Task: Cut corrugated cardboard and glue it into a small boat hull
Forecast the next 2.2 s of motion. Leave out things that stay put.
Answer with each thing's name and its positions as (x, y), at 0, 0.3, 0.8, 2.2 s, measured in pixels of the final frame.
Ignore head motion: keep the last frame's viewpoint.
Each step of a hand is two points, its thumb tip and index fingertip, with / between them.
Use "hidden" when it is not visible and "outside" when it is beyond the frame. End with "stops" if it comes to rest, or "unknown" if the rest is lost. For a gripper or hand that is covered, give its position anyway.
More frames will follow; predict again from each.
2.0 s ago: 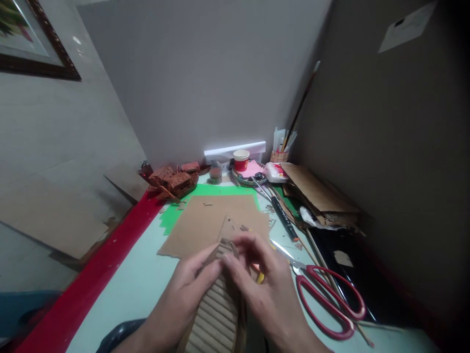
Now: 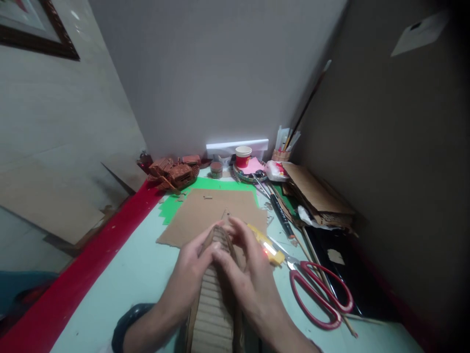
corrugated cardboard boat hull: (214, 299) (210, 294) (209, 299) (164, 280)
left hand: (224, 238)/(227, 221) (213, 229)/(221, 224) (210, 227)/(216, 240) (163, 233)/(180, 225)
right hand: (221, 243)/(226, 221) (214, 252)/(209, 244) (210, 257)/(206, 239) (191, 258)/(185, 247)

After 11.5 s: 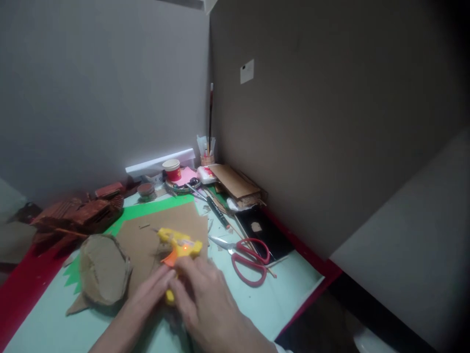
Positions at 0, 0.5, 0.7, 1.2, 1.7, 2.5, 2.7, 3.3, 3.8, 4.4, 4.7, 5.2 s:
yellow hot glue gun: (178, 247) (175, 237) (174, 238) (174, 239) (158, 244) stops
red-handled scissors: (245, 256) (237, 255) (241, 260) (181, 271) (181, 282) stops
left hand: (171, 266)/(179, 262) (176, 245)/(177, 251) (174, 248)/(171, 243) (169, 262)/(171, 246) (187, 272)/(189, 263) (181, 266)/(183, 265) (181, 268)/(183, 267) (182, 269)/(182, 271) (177, 269)/(180, 269) stops
right hand: (172, 283)/(169, 277) (243, 254)/(239, 251) (250, 262)/(245, 255) (183, 290)/(181, 271) (209, 259)/(203, 241) (207, 239)/(202, 228) (229, 265)/(215, 249) (228, 255)/(210, 240) (203, 249)/(201, 239) (245, 348)/(227, 311) (270, 349)/(253, 349) outside/(194, 304)

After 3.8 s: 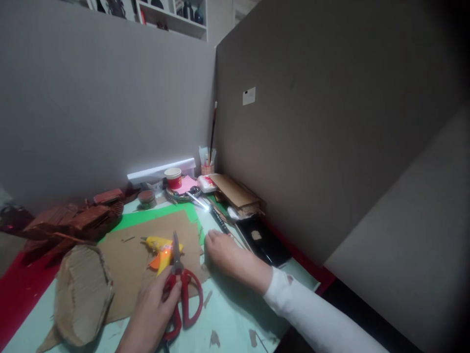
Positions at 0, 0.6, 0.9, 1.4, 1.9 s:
right hand: (204, 257)/(202, 247) outside/(230, 319) (274, 352)/outside outside/(197, 313) (281, 286)/(266, 279)

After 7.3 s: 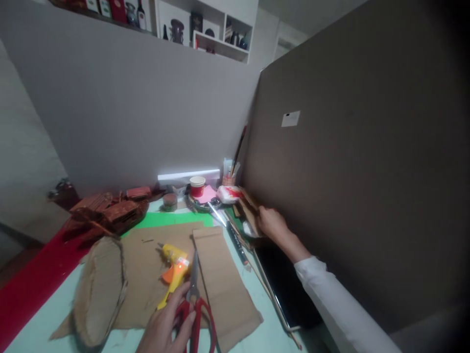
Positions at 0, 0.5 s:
red-handled scissors: (197, 310) (197, 321)
right hand: (255, 219)/(258, 212) (212, 282)/(215, 258)

